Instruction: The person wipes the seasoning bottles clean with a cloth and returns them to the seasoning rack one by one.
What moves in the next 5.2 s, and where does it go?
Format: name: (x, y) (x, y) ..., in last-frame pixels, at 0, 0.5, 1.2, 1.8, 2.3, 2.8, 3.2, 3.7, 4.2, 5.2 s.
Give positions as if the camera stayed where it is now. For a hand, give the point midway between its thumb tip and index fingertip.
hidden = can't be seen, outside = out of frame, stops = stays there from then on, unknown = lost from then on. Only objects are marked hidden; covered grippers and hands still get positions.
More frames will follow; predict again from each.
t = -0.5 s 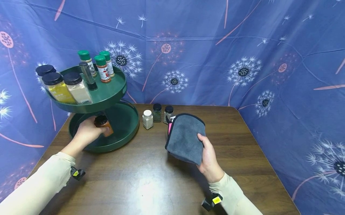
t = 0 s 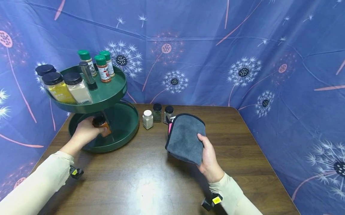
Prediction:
small spice jar with white lid: (148, 119) (148, 119) (148, 119) (148, 119) (148, 119) (148, 119) (148, 120) (148, 120) (148, 120) (160, 138)
left hand: (104, 126) (104, 126) (101, 126) (99, 119) (109, 112) (138, 115) (150, 115) (151, 117) (151, 118) (164, 137)

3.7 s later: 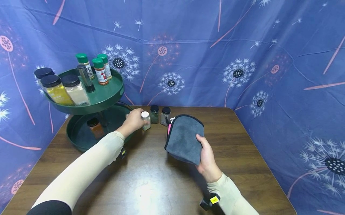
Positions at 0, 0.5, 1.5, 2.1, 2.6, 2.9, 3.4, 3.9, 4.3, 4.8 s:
gray and pink cleaning cloth: (185, 139) (184, 140) (187, 137) (185, 138) (182, 136) (171, 137) (159, 139) (158, 145) (159, 141) (158, 140)
small spice jar with white lid: (146, 121) (146, 121) (157, 139) (161, 151) (162, 152) (162, 152) (161, 153) (161, 154) (160, 155) hidden
left hand: (149, 118) (148, 119) (161, 137) (166, 151) (167, 153) (166, 154) (164, 152) (163, 150) (166, 153) (163, 150)
right hand: (198, 136) (197, 137) (200, 134) (198, 135) (191, 135) (175, 138) (158, 145) (167, 152) (166, 144) (157, 147)

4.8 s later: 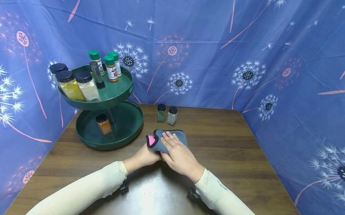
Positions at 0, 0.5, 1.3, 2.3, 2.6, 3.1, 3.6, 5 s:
gray and pink cleaning cloth: (165, 140) (167, 146) (166, 145) (177, 143) (178, 147) (182, 140) (179, 146) (182, 139)
right hand: (164, 146) (176, 152) (170, 153) (180, 146) (181, 148) (190, 139) (184, 146) (192, 135)

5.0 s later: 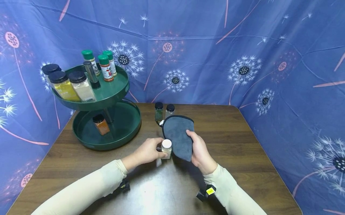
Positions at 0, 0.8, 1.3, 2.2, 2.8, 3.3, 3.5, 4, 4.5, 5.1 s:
gray and pink cleaning cloth: (179, 136) (180, 132) (176, 136) (177, 136) (176, 142) (177, 138) (176, 144) (177, 136) (176, 142) (179, 137)
right hand: (189, 133) (191, 129) (184, 135) (184, 136) (180, 142) (184, 139) (180, 144) (185, 136) (180, 143) (188, 135)

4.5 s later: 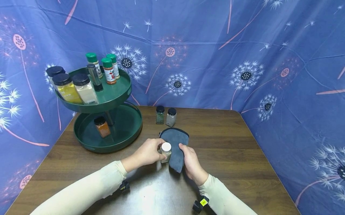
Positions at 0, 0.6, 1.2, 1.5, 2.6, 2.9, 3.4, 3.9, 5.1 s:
gray and pink cleaning cloth: (177, 146) (180, 141) (183, 140) (184, 140) (177, 140) (176, 147) (179, 139) (177, 148) (178, 142)
right hand: (181, 147) (189, 139) (194, 138) (195, 138) (184, 142) (181, 147) (188, 139) (181, 148) (185, 142)

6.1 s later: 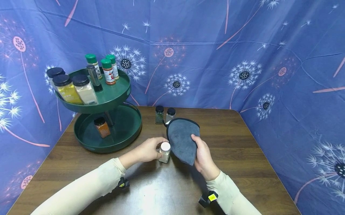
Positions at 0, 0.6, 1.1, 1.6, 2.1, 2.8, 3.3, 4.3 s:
gray and pink cleaning cloth: (183, 139) (181, 138) (177, 138) (177, 142) (178, 140) (178, 146) (178, 144) (184, 140)
right hand: (194, 137) (191, 137) (186, 140) (183, 145) (186, 139) (183, 146) (183, 146) (194, 138)

